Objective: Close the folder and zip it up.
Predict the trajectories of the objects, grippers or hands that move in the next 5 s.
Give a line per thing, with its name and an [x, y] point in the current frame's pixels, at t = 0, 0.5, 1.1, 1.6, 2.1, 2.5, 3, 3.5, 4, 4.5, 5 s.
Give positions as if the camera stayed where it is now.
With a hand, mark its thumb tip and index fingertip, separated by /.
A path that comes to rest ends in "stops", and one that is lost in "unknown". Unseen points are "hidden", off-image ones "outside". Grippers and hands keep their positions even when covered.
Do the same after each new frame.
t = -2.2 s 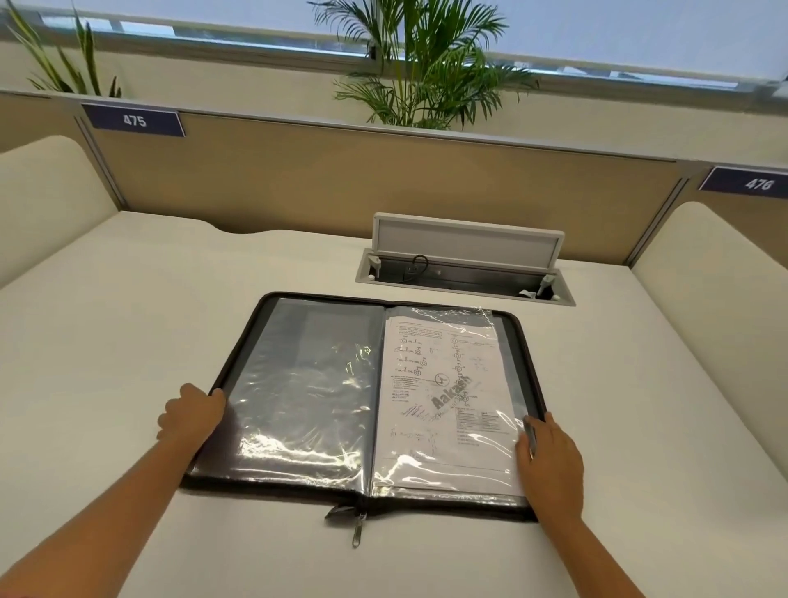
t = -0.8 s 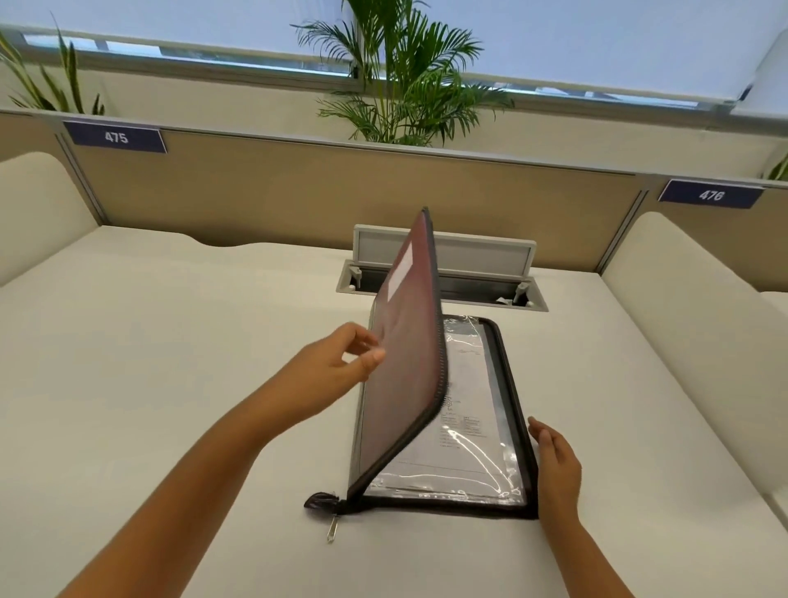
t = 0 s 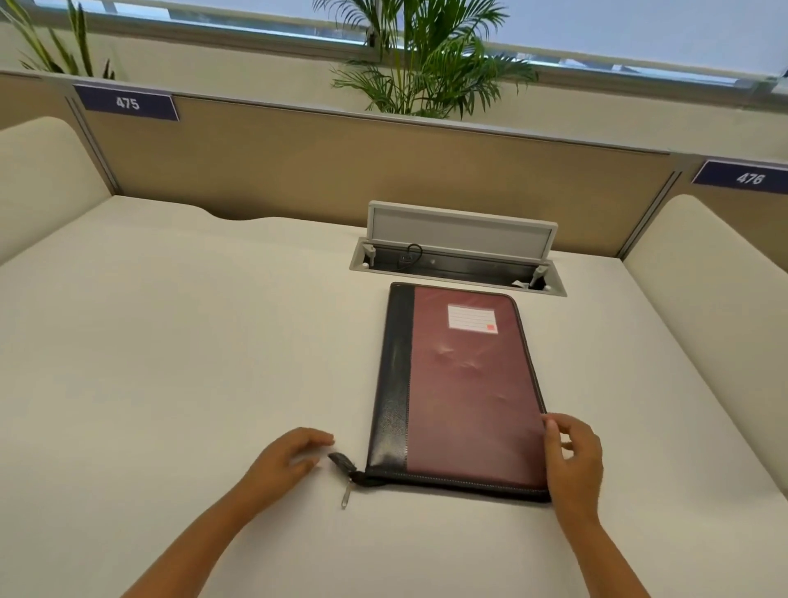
maroon and black zip folder: [458, 385] [458, 381] [458, 382] [458, 382] [459, 384] [459, 384] [461, 385] [463, 383] [461, 385] [452, 409] [453, 408]
left hand: [314, 463]/[340, 435] [338, 479]/[349, 451] [336, 477]/[329, 465] [338, 484]/[341, 469] [340, 485]/[348, 467] [335, 469]/[347, 468] [333, 468]/[344, 463] [335, 470]/[349, 462] [345, 470]/[349, 470] [329, 483]/[333, 486] [408, 430]/[378, 393]
right hand: [549, 423]/[541, 415] [362, 513]/[385, 519] [342, 486]/[356, 484] [351, 488]/[357, 484] [352, 491]/[357, 491] [385, 499]/[397, 513] [447, 504]/[458, 518] [492, 509]/[508, 528] [555, 519]/[567, 537] [554, 563]/[560, 546] [553, 550]/[562, 542]

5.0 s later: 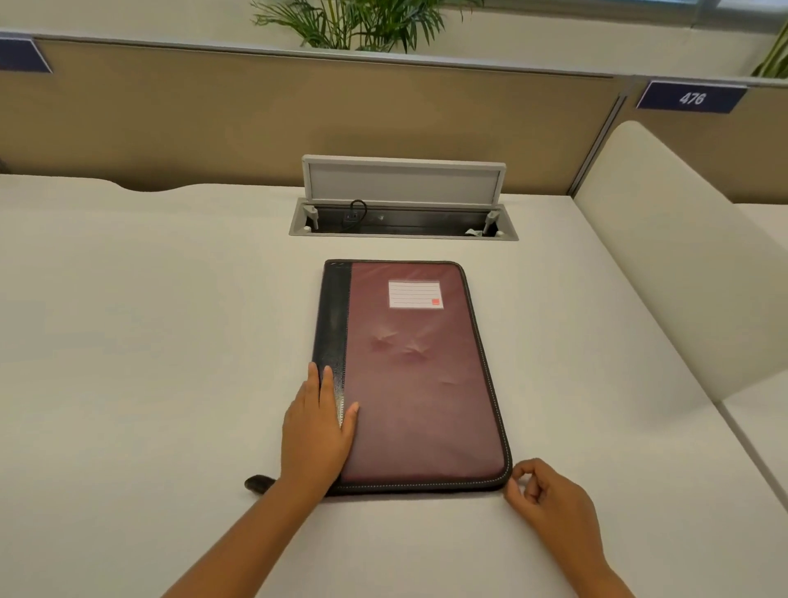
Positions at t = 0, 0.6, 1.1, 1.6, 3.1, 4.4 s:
left hand: [358, 398]/[325, 364] [357, 399]/[326, 366] [355, 397]/[326, 367] [354, 395]/[328, 367] [336, 320]/[320, 305] [334, 321]/[317, 304]
right hand: [508, 491]/[515, 483] [499, 403]/[503, 406] [483, 335]/[486, 339] [475, 288]/[477, 294] [453, 258]/[448, 260] [438, 332]/[439, 311]

